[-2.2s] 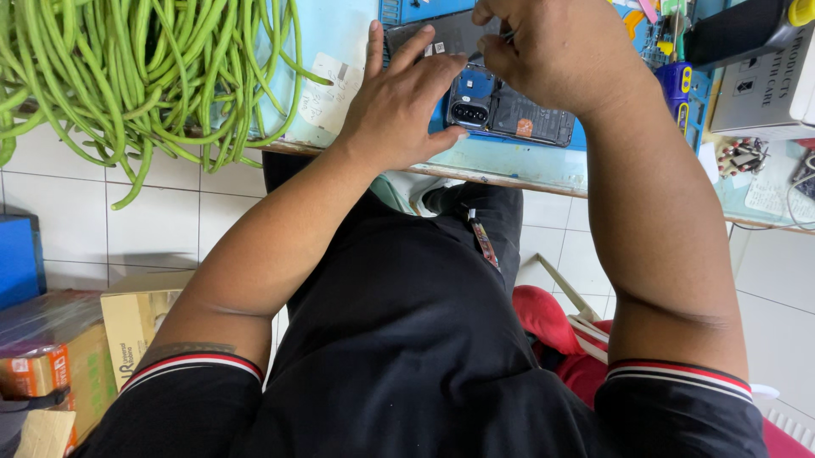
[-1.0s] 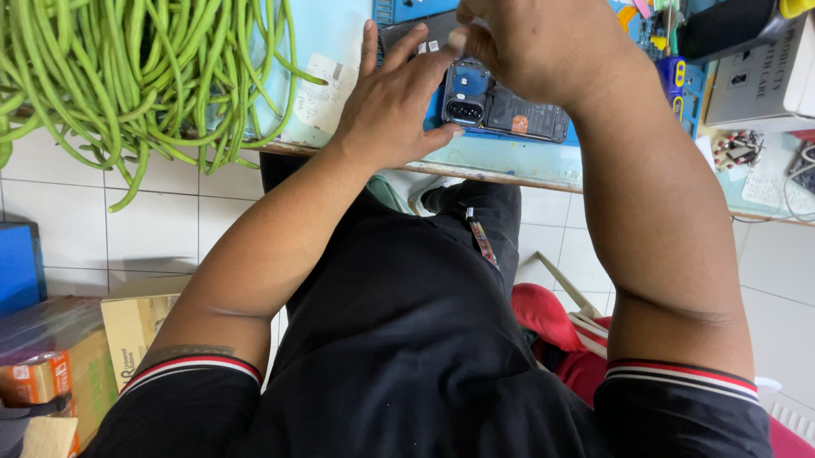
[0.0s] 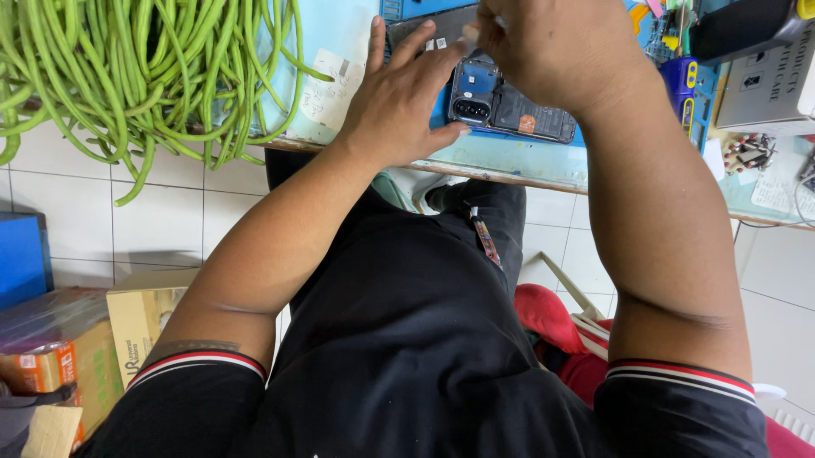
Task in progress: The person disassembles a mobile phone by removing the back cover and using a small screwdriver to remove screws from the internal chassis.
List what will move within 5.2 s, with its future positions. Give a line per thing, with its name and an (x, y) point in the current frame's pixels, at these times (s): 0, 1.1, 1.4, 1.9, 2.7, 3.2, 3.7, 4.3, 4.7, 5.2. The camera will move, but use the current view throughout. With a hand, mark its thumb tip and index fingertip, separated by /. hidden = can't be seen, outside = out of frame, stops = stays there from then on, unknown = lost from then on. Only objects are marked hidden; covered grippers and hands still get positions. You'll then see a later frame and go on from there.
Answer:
opened black smartphone: (514, 104) (512, 105) (511, 105) (512, 106) (511, 108) (512, 107) (511, 108) (504, 117) (501, 121) (575, 91)
small screwdriver with red cap: hidden (498, 49) hidden hidden (475, 65) (499, 42) (499, 53) (493, 71) (489, 74) hidden
left hand: (465, 130)/(461, 43) (465, 131)/(460, 46) (464, 131)/(462, 44) (463, 128)/(458, 45) (464, 130)/(460, 48) (464, 129)/(459, 47) (464, 130)/(460, 47) (464, 128)/(459, 67) (465, 129)/(462, 78) (454, 131)/(458, 89)
right hand: (479, 38)/(487, 20) (492, 61)/(488, 26) (473, 62)/(480, 41) (478, 66)/(472, 36) (480, 63)/(480, 38) (480, 58)/(486, 35) (488, 63)/(484, 34) (485, 82)/(481, 54) (489, 87)/(478, 67) (459, 82)/(443, 52)

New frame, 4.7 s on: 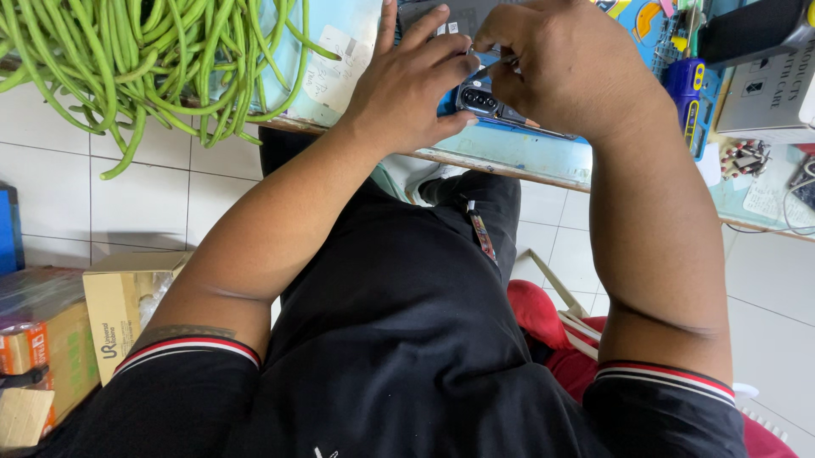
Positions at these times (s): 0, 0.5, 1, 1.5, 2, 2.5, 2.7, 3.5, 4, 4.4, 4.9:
opened black smartphone: (509, 112) (586, 86) (566, 82) (478, 92) (498, 105) (519, 94) stops
small screwdriver with red cap: (504, 61) hidden hidden hidden (506, 64) (549, 62) (553, 64) (552, 62) (555, 66) (552, 66) (548, 72)
left hand: (473, 118)/(473, 65) (462, 119)/(469, 76) (451, 114)/(441, 86) (460, 122)/(465, 81) (471, 114)/(468, 72) stops
right hand: (504, 75)/(494, 53) (473, 67)/(459, 35) (454, 71)/(447, 37) (483, 89)/(480, 43) (496, 75)/(498, 50) (545, 72)/(550, 67) (553, 76)/(558, 72) (554, 71)/(559, 68) (557, 67)/(559, 65) (555, 65)/(557, 63) (548, 82)/(537, 59)

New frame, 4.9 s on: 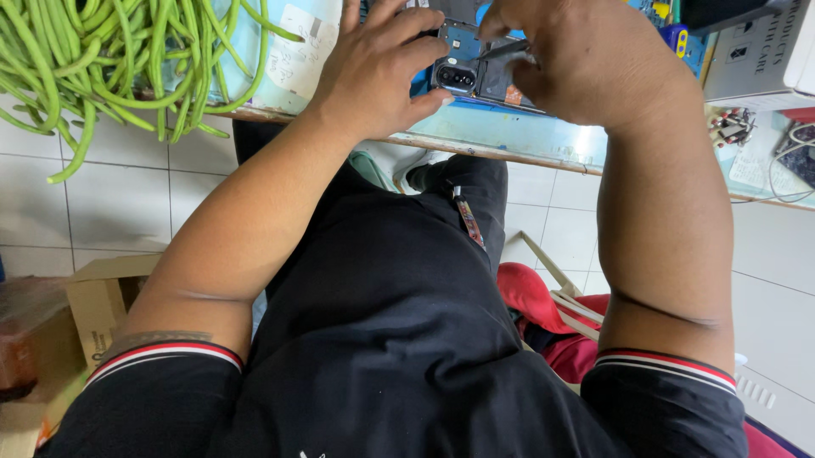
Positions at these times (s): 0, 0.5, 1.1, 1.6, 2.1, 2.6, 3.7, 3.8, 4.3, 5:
opened black smartphone: (495, 74) (497, 72) (494, 77) (497, 73) (486, 68) (488, 70) (475, 71) (479, 70) stops
small screwdriver with red cap: (520, 47) (525, 41) (523, 38) (540, 45) (525, 77) (524, 74) (509, 82) stops
left hand: (440, 97)/(439, 54) (431, 94)/(441, 47) (435, 99)/(441, 46) (435, 94)/(442, 44) (431, 95)/(437, 45) (431, 97)/(437, 48) (412, 88)/(437, 46) stops
right hand: (521, 58)/(507, 33) (517, 47)/(510, 14) (506, 45)/(507, 13) (520, 53)/(529, 39) (504, 83)/(516, 72) (502, 83)/(514, 71) (498, 95)/(489, 64) (493, 98)/(491, 63) (503, 86)/(494, 65) (504, 90)/(497, 63)

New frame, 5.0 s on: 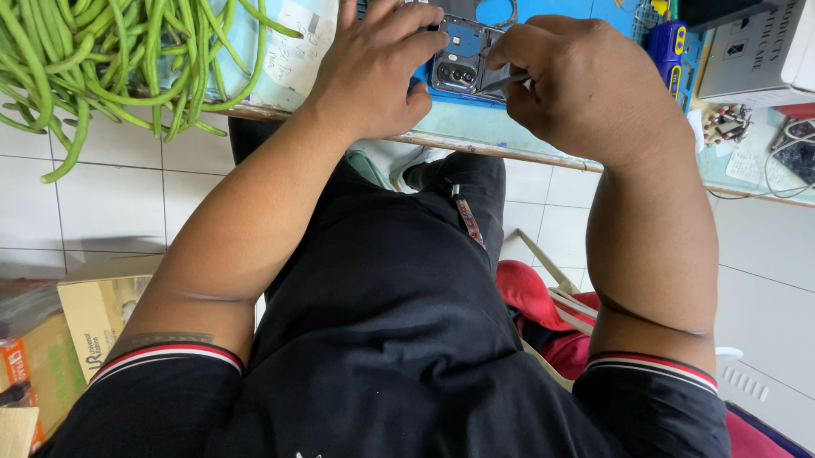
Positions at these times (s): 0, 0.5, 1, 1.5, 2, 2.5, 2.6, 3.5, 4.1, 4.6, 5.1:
opened black smartphone: (484, 69) (460, 60) (458, 59) (448, 64) (446, 74) (445, 71) (449, 69) (513, 60) (492, 69) (502, 66) (504, 69)
small screwdriver with red cap: (517, 79) (496, 77) (492, 78) hidden hidden hidden hidden hidden hidden (493, 63) (654, 47)
left hand: (413, 83)/(436, 42) (419, 88)/(435, 48) (427, 89)/(438, 43) (427, 90)/(436, 45) (430, 91)/(440, 56) (428, 92)/(437, 52) (428, 91)/(438, 52) (439, 82)/(442, 51) (410, 101)/(424, 57) (430, 95)/(444, 41) (433, 98)/(448, 47)
right hand: (508, 87)/(501, 60) (483, 81)/(497, 78) (481, 83)/(494, 79) (466, 79)/(476, 74) (455, 81)/(448, 37) (463, 79)/(461, 53) (468, 77)/(453, 46) (436, 103)/(452, 60) (431, 108)/(454, 64) (471, 78)/(541, 19) (618, 45)/(733, 24)

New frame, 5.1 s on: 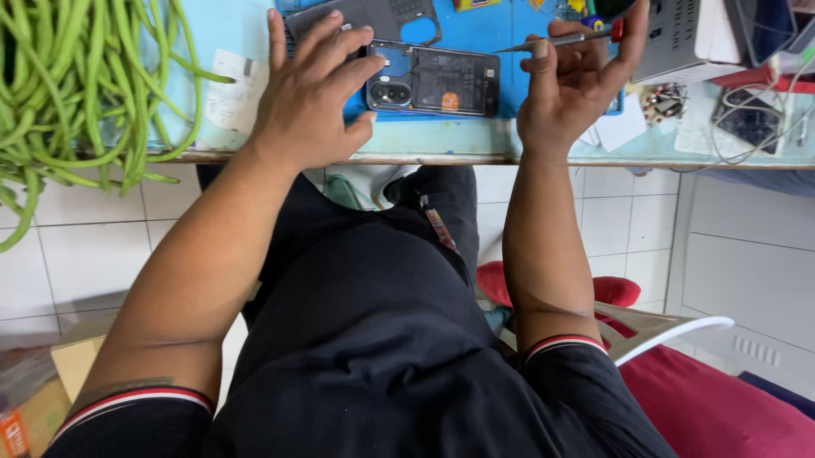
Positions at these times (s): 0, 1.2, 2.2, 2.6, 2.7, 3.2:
small screwdriver with red cap: (563, 39) (525, 28) (517, 35) (515, 42) (516, 41) (529, 31)
left hand: (371, 117)/(375, 68) (362, 110)/(360, 84) (376, 103)/(371, 16) (405, 128)/(418, 23) (411, 134)/(425, 33) (410, 136)/(412, 52)
right hand: (531, 42)/(627, 9) (516, 40)/(555, 1) (526, 12)/outside (527, 20)/(525, 6) (526, 21)/(524, 6) (512, 31)/(518, 6)

